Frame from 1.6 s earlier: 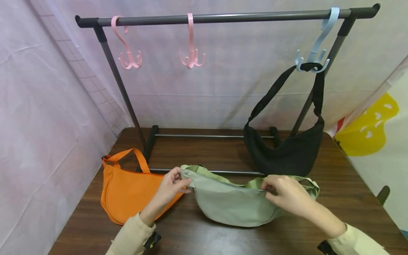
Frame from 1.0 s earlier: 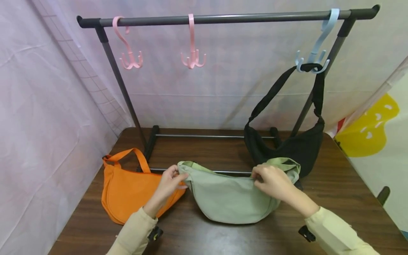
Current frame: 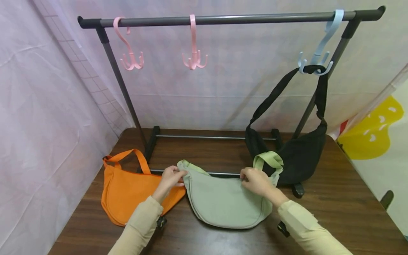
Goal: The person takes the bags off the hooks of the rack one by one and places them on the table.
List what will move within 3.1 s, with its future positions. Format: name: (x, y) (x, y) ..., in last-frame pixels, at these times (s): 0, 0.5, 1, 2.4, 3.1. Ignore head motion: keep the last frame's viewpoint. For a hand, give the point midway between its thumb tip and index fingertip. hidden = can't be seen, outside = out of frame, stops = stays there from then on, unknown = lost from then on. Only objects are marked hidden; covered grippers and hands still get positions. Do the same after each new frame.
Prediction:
left hand: (192, 170) (191, 171) (188, 167) (303, 55) unknown
right hand: (248, 179) (247, 180) (247, 177) (298, 146) unknown

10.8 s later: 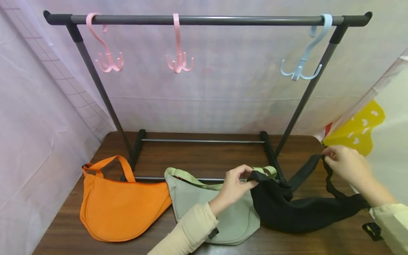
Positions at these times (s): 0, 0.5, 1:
left hand: (261, 176) (259, 172) (260, 168)
right hand: (326, 155) (329, 164) (337, 162)

